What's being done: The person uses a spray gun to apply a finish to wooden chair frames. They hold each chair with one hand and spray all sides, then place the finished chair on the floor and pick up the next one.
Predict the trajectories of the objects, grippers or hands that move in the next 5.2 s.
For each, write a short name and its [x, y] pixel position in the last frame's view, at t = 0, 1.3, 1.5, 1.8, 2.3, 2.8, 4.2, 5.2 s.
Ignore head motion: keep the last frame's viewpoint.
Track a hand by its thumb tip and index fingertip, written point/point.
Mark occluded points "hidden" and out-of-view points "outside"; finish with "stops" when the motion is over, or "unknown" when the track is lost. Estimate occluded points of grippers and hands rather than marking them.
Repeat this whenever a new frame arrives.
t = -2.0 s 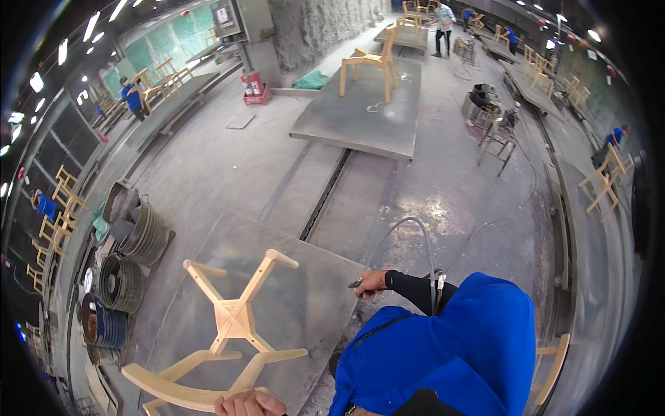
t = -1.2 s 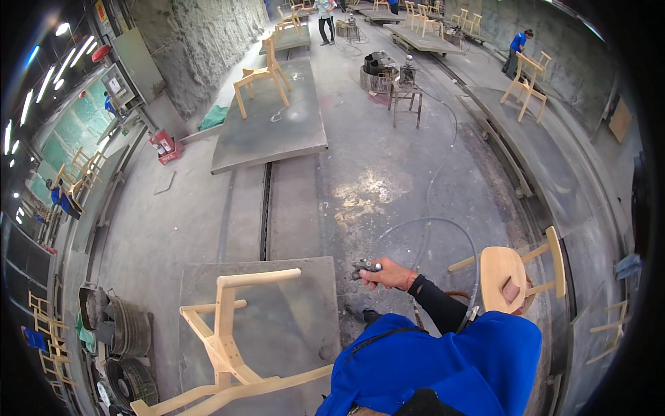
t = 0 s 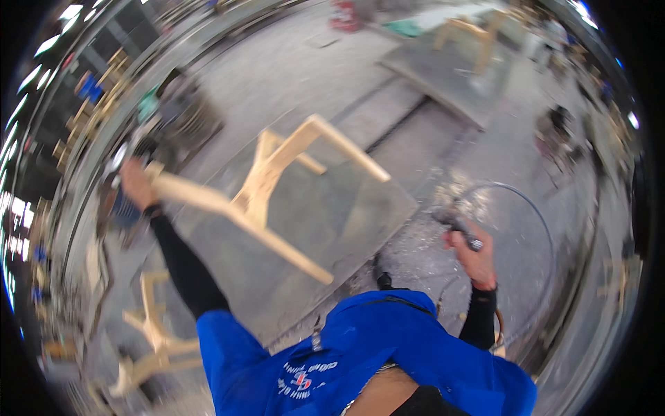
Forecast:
wooden chair frame: [255, 196] [264, 182] [264, 182] [262, 190] [262, 183] [262, 187] [272, 176] [324, 161]
metal spray gun with hose: [457, 228] [474, 219] [465, 234] [440, 286] [412, 275] [391, 272] [363, 215] [434, 233]
left hand: [136, 169]/[132, 162] [135, 144]/[142, 143] [134, 140]/[140, 140] [136, 142]/[140, 141] [138, 142]/[142, 140] [141, 141]/[145, 139] [143, 141]/[133, 142] [216, 171]/[219, 173]
right hand: [451, 234]/[450, 214] [470, 221]/[467, 224] [470, 242]/[460, 227] [440, 293]/[436, 283] [418, 297]/[412, 258] [399, 294]/[391, 250] [357, 217]/[356, 216] [432, 237]/[426, 237]

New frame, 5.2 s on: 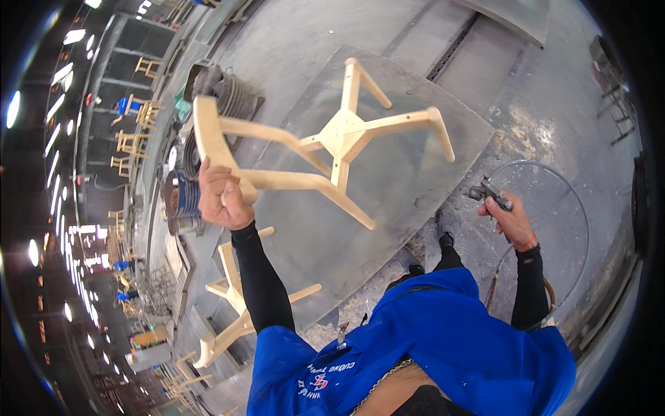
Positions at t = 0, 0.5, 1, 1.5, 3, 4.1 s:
wooden chair frame: [343, 135] [323, 152] [332, 146] [327, 124] [317, 117] [334, 188]
metal spray gun with hose: [489, 194] [441, 206] [495, 218] [511, 202] [495, 224] [395, 270]
left hand: [229, 182]/[234, 181] [199, 211]/[221, 194] [215, 195]/[224, 192] [180, 139]/[187, 140] [193, 106]/[185, 106] [194, 205]/[204, 188]
right hand: [487, 201]/[482, 199] [460, 224]/[440, 190] [497, 230]/[489, 208] [510, 203]/[505, 209] [488, 227]/[489, 219] [407, 303]/[401, 246]

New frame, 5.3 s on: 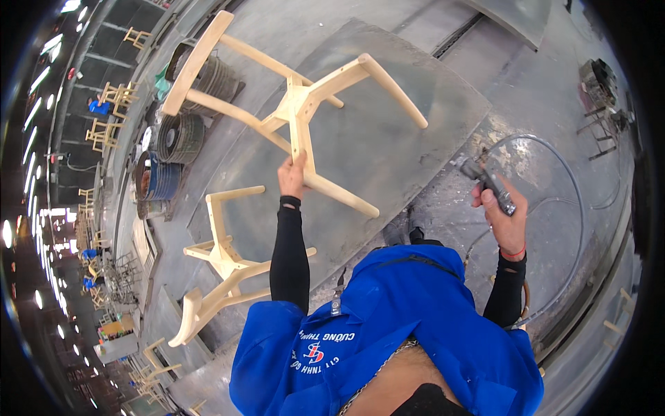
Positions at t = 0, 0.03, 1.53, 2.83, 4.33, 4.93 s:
wooden chair frame: [297, 104] [295, 103] [264, 103] [285, 95] [285, 88] [287, 89]
metal spray gun with hose: [484, 181] [477, 181] [441, 212] [523, 75] [379, 122] [422, 122]
left hand: [304, 155]/[307, 158] [295, 150]/[298, 155] [251, 128]/[253, 131] [263, 163]/[259, 170] [264, 151]/[256, 154] [278, 150]/[268, 156]
right hand: [485, 191]/[484, 170] [480, 194]/[478, 171] [436, 236]/[447, 196] [521, 74]/[520, 88] [375, 129]/[373, 121] [419, 129]/[418, 116]

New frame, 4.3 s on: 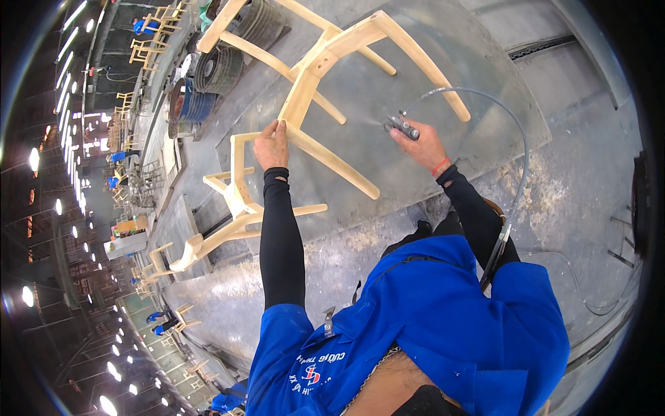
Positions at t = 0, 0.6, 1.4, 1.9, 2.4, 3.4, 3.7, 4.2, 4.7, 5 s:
wooden chair frame: [317, 62] [317, 65] [380, 77] [370, 63] [372, 64] [363, 65] [354, 57] [339, 58] [332, 52] [341, 44]
metal spray gun with hose: [401, 127] [446, 142] [524, 243] [504, 237] [531, 207] [564, 191] [557, 208] [522, 226] [490, 276] [471, 210]
left hand: [282, 124]/[275, 123] [296, 126]/[286, 127] [338, 151]/[332, 136] [325, 125]/[307, 114] [428, 133]/[403, 121] [323, 148]/[314, 139] [305, 127]/[300, 122] [273, 109]/[286, 109] [267, 81]/[274, 94] [285, 88]/[277, 96]
right hand: [393, 134]/[396, 123] [439, 149]/[445, 134] [522, 247]/[518, 242] [501, 242]/[495, 239] [528, 210]/[524, 217] [560, 197]/[558, 180] [554, 212]/[553, 198] [521, 257]/[523, 208] [483, 290]/[485, 263] [466, 229]/[468, 201]

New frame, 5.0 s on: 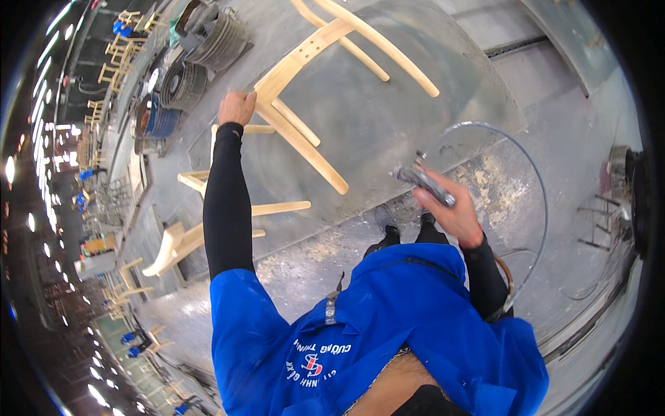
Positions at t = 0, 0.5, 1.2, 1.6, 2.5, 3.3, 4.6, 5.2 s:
wooden chair frame: [304, 52] [313, 50] [320, 44] [327, 42] [358, 54] [408, 83] [418, 66] [506, 95]
metal spray gun with hose: [423, 182] [355, 133] [424, 93] [453, 119] [509, 134] hidden [542, 343] [488, 233]
left hand: [255, 92]/[247, 100] [257, 98]/[253, 98] [262, 95]/[258, 95] [268, 93]/[262, 94] [342, 119]/[334, 112] [384, 151]/[381, 132] [348, 55]/[345, 50] [493, 105]/[483, 62]
right hand: [420, 198]/[419, 175] [349, 138]/[350, 133] [417, 94]/[424, 84] [448, 123]/[454, 111] [504, 148]/[509, 121] unknown

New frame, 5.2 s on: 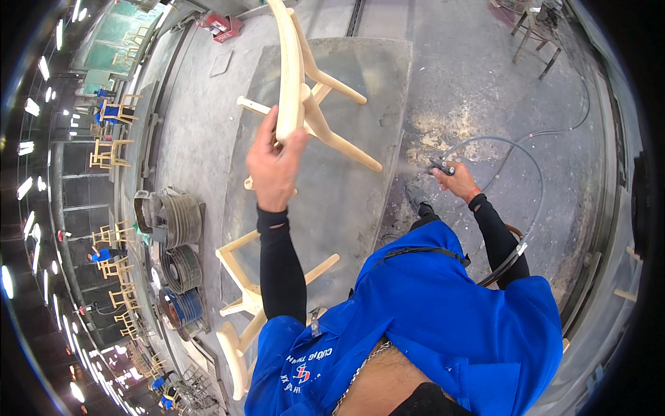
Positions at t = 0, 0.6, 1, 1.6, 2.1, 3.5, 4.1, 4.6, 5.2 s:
wooden chair frame: [296, 109] [273, 122] [247, 127] [232, 128] [226, 133] [238, 132] [230, 131] [218, 132] [218, 142]
metal spray gun with hose: [442, 167] [461, 122] [403, 81] [406, 86] [388, 123] [337, 39] [395, 92] [303, 123] [367, 88]
left hand: [290, 127]/[272, 110] [197, 155]/[183, 154] [139, 177]/[134, 177] [118, 170]/[117, 174] [120, 161]/[115, 165] [108, 134]/[111, 147] [101, 140]/[104, 156] [96, 154]/[101, 174] [94, 178]/[103, 195]
right hand: [434, 171]/[437, 173] [456, 125]/[451, 119] [410, 89]/[398, 76] [411, 96]/[403, 83] [392, 131]/[385, 120] [338, 43]/[334, 42] [390, 98]/[392, 101] [299, 127]/[298, 129] [366, 89]/[365, 98]

